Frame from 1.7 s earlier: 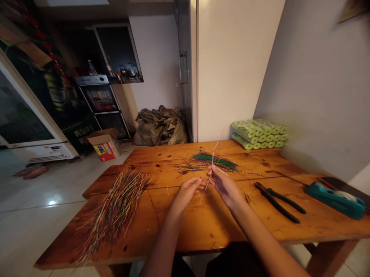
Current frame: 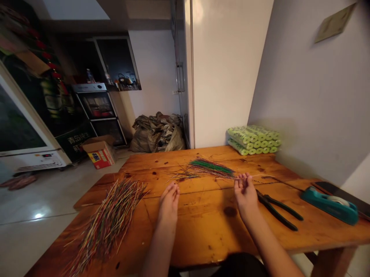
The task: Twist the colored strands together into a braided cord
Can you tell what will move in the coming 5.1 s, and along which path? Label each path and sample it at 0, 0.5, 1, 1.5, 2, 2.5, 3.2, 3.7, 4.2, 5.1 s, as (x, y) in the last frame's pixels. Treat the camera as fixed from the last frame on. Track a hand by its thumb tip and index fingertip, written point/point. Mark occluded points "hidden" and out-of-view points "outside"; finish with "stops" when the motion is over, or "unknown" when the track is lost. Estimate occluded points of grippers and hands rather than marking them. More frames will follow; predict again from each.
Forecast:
pale pink strand bunch: (242, 178) (228, 177) (212, 180) (207, 178) (219, 174) (200, 192) (199, 194) (185, 182) (182, 182) (185, 183)
left hand: (175, 187)/(174, 183) (171, 190)/(169, 188) (170, 188)/(166, 186) (196, 187)/(194, 185) (194, 189)/(193, 187) (191, 180)/(192, 176) (198, 188)/(200, 188) (184, 180)/(183, 179) (180, 180)/(179, 178) (184, 181)/(184, 179)
right hand: (249, 174)/(247, 174) (232, 173)/(231, 172) (215, 174)/(212, 174) (210, 172)/(207, 171) (220, 170)/(219, 169) (200, 189)/(197, 192) (198, 194)/(197, 201) (239, 202)/(236, 203) (254, 227)/(247, 215) (258, 233)/(252, 224)

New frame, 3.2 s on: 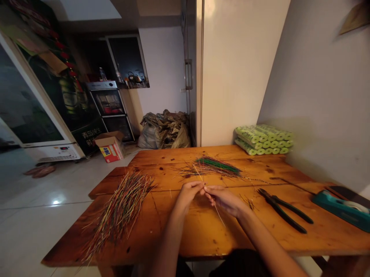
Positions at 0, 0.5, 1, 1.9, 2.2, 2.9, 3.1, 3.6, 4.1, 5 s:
pale pink strand bunch: (206, 189) (192, 177) (189, 177) (193, 178) (195, 179) (201, 179) (198, 181) (197, 185) stops
left hand: (205, 184)/(207, 184) (191, 175)/(191, 174) (188, 175)/(187, 173) (192, 176)/(191, 174) (193, 176)/(193, 174) (202, 177)/(202, 177) (197, 179)/(198, 179) (197, 183)/(198, 186) (198, 191)/(197, 191) (195, 188)/(197, 186)
right hand: (205, 189)/(204, 195) (246, 200)/(243, 201) (261, 226)/(253, 213) (264, 231)/(258, 223) (272, 261)/(261, 245) (241, 187)/(244, 189) (205, 177)/(209, 179) (200, 185)/(202, 181) (198, 189)/(200, 184) (199, 187)/(201, 181)

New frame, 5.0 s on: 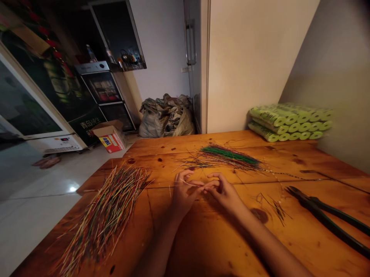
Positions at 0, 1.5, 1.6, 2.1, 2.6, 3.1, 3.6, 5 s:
right hand: (207, 186)/(208, 178) (208, 183)/(212, 180) (207, 184)/(211, 181) (205, 188)/(208, 187) (208, 187)/(208, 188) (208, 185)/(211, 184) (206, 189)/(206, 190) (207, 188)/(206, 187)

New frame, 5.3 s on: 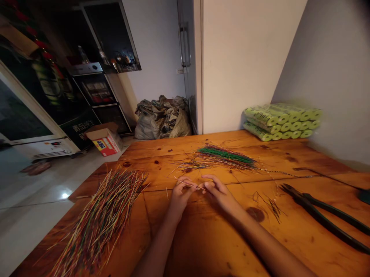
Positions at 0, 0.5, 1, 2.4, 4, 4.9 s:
pale pink strand bunch: (200, 187) (199, 189) (199, 186) (198, 185) (113, 183) hidden
left hand: (196, 186)/(198, 187) (198, 187)/(198, 188) (196, 185)/(198, 187) (195, 185)/(196, 187) (116, 183)/(121, 183) unknown
right hand: (205, 184)/(202, 180) (202, 190)/(202, 193) (202, 187)/(202, 183) (204, 185)/(203, 190) (200, 193)/(198, 206) (253, 158)/(248, 160)

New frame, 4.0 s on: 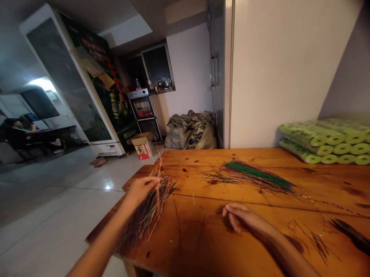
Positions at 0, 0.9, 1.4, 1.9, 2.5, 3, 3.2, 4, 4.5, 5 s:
thin reddish strand: hidden hidden hidden (275, 176) (229, 196) (256, 232) (259, 237) (251, 220) (242, 214) (236, 208)
right hand: (226, 204)/(224, 216) (287, 179)/(282, 182) (253, 182)/(257, 180) (271, 170)/(272, 174) (247, 226)/(247, 245) (274, 218)/(264, 222) (257, 221)/(243, 219) (257, 216)/(251, 226) (246, 219)/(238, 225) unknown

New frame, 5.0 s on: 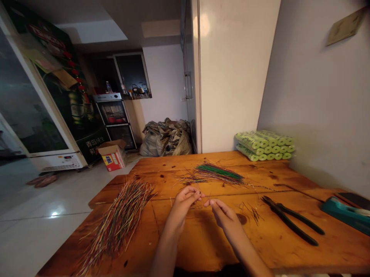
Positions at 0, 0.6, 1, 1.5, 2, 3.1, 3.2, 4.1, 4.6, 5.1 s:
thin reddish strand: (202, 196) (192, 188) (195, 189) (195, 189) (198, 191) (195, 186) (195, 186) (195, 186) (196, 189) (199, 190)
thin dark green strand: hidden hidden (228, 175) (238, 169) (243, 151) (203, 189) (203, 189) (196, 188) (197, 190) (200, 192)
left hand: (201, 192)/(199, 193) (193, 187)/(193, 186) (196, 188)/(196, 187) (196, 189)/(196, 187) (197, 189)/(197, 187) (194, 187)/(193, 185) (193, 186)/(192, 185) (195, 186)/(195, 184) (196, 187)/(196, 185) (197, 189)/(197, 186)

